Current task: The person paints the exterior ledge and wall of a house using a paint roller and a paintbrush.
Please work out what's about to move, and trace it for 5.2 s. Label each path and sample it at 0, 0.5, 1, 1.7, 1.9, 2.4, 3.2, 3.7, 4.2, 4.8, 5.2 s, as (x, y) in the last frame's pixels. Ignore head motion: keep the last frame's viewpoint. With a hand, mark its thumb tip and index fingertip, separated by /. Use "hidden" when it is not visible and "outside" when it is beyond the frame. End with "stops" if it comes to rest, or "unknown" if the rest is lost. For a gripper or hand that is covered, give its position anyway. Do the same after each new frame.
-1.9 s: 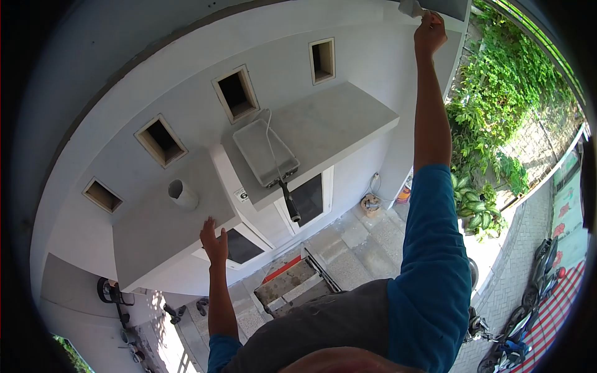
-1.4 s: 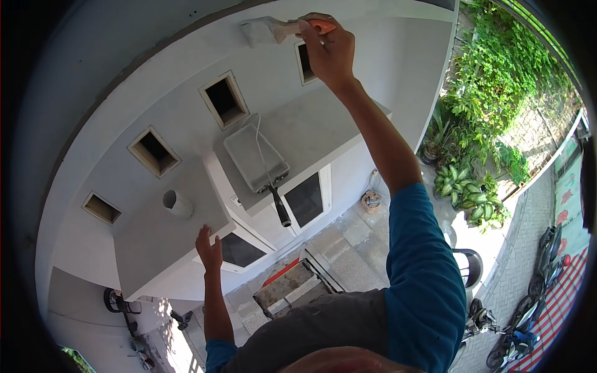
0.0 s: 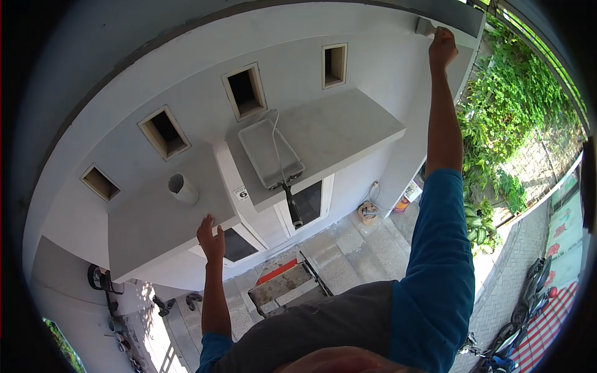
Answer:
paintbrush with orange-tipped handle: (432, 30) (215, 59) (419, 32) (338, 33) (422, 39) (153, 93) (158, 92) (382, 42) (181, 90) (346, 22) (230, 31)
right hand: (438, 28)/(440, 29) (217, 58)/(222, 49) (429, 29)/(429, 31) (350, 36)/(352, 31) (426, 38)/(427, 39) (156, 90)/(162, 82) (156, 96)/(162, 90) (387, 40)/(388, 40) (185, 95)/(190, 85) (341, 9)/(345, 15) (242, 19)/(250, 19)

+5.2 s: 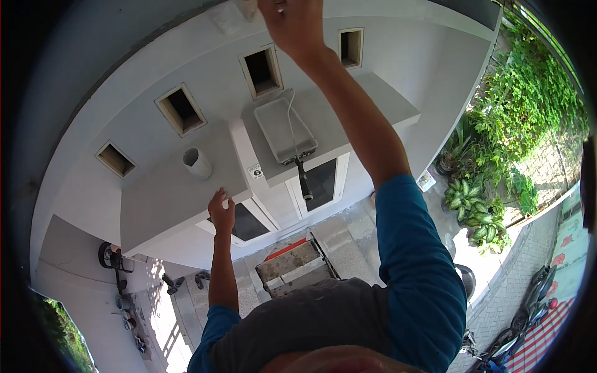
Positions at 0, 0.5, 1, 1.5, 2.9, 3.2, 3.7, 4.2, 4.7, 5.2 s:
paintbrush with orange-tipped handle: (246, 9) (332, 7) (396, 14) (336, 32) (235, 123) (297, 109) (272, 99) (271, 102) (274, 99) (270, 105)
white plastic paint cup: (197, 163) (197, 163) (197, 163) (197, 163) (197, 163) (196, 161) (190, 146) stops
left hand: (229, 200)/(225, 193) (229, 200)/(224, 193) (230, 199)/(225, 191) (229, 199)/(224, 191) (207, 191)/(186, 189) (209, 170)/(180, 163) (203, 151)/(181, 150) (213, 169)/(198, 161) (228, 175)/(227, 174) (228, 176)/(226, 175)
right hand: outside (324, 6)/(329, 6) (409, 14)/(409, 14) (340, 36)/(344, 31) (251, 113)/(252, 109) (321, 99)/(319, 98) (265, 86)/(271, 86) (265, 88)/(271, 88) (267, 83)/(272, 84) (262, 93)/(266, 94)

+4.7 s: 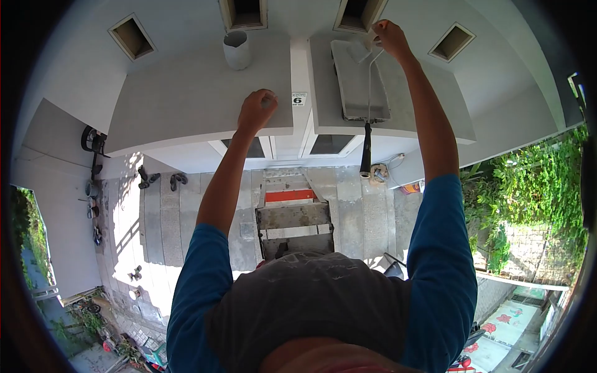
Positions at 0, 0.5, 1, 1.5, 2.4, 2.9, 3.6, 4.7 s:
paintbrush with orange-tipped handle: (368, 45) (359, 48) (374, 66) (376, 87) (391, 100) outside outside hidden
left hand: (276, 100)/(273, 97) (275, 101)/(272, 98) (275, 101)/(271, 99) (275, 101)/(271, 99) (275, 140)/(279, 138) (283, 160)/(295, 161) (236, 178)/(253, 175) (241, 185)/(261, 178)
right hand: (373, 25)/(375, 28) (359, 30)/(360, 33) (387, 59)/(386, 60) (385, 89)/(386, 86) (406, 108)/(402, 105) outside outside unknown

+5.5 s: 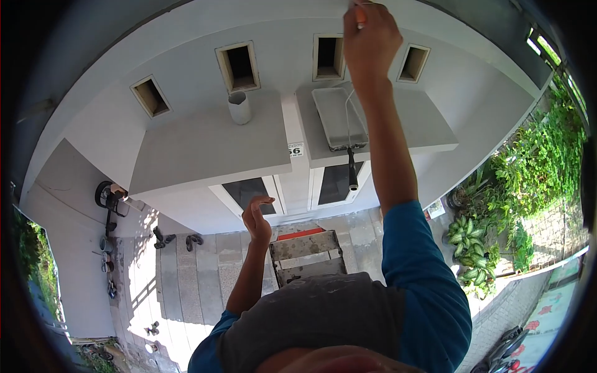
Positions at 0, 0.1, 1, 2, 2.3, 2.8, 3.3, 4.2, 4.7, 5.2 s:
paintbrush with orange-tipped handle: (359, 11) (243, 31) (304, 39) (192, 31) (189, 23) (273, 4) (241, 13) (276, 29) (329, 107) (366, 106)
left hand: (252, 203)/(268, 200) (254, 199)/(270, 197) (249, 202)/(264, 199) (226, 189)/(244, 182) (226, 191)/(242, 184) (224, 208)/(240, 202) (222, 207)/(235, 200) (226, 204)/(237, 198) (327, 153)/(326, 118) (363, 121)/(366, 107)
right hand: (353, 11)/(354, 8) (245, 36)/(249, 33) (300, 53)/(301, 46) (193, 42)/(191, 36) (191, 25)/(192, 24) (266, 3)/outside (246, 2)/outside (273, 33)/(274, 27) (329, 125)/(332, 113) (364, 125)/(372, 107)

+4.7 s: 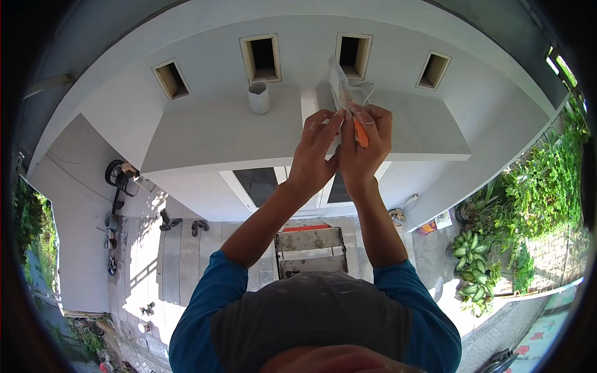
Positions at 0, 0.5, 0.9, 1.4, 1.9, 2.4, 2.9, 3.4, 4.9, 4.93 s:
paintbrush with orange-tipped handle: (347, 101) (382, 103) (319, 29) (107, 76) (242, 20) (271, 79) (292, 22) (300, 23) (365, 17) (380, 25)
left hand: (341, 145)/(343, 111) (378, 117)/(382, 104) (323, 33)/(314, 23) (108, 72)/(104, 72) (249, 24)/(240, 17) (293, 94)/(285, 79) (287, 131)/(284, 121) (242, 184)/(242, 178) (270, 193)/(274, 190) (276, 194)/(279, 191)
right hand: (345, 118)/(349, 106) (379, 121)/(388, 104) (383, 149)/(395, 135) (381, 167)/(388, 155) (354, 162)/(355, 150) (265, 111)/(280, 68) (299, 23)/(300, 18) (293, 33)/(296, 24) (363, 17)/(367, 16) (380, 30)/(383, 28)

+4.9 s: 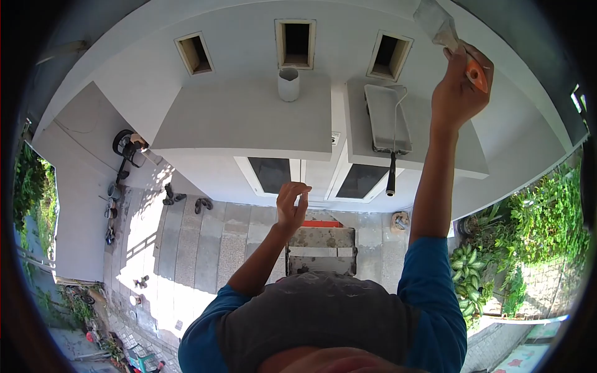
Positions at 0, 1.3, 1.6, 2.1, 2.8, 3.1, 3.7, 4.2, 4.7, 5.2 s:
paintbrush with orange-tipped handle: (452, 42) (389, 95) (395, 92) (406, 105) (401, 107) (402, 106) (410, 117) (412, 107) (221, 33) outside
left hand: (303, 192)/(306, 189) (321, 235)/(315, 227) (320, 236)/(315, 227) (320, 236)/(315, 227) (322, 224)/(321, 217) (313, 182)/(314, 176) (308, 227)/(303, 225) stops
right hand: (452, 47)/(455, 46) (388, 83)/(392, 81) (395, 82)/(400, 83) (412, 98)/(414, 102) (404, 104)/(409, 104) (405, 104)/(410, 103) (420, 117)/(421, 121) (429, 120)/(424, 117) (238, 36)/(238, 33) outside

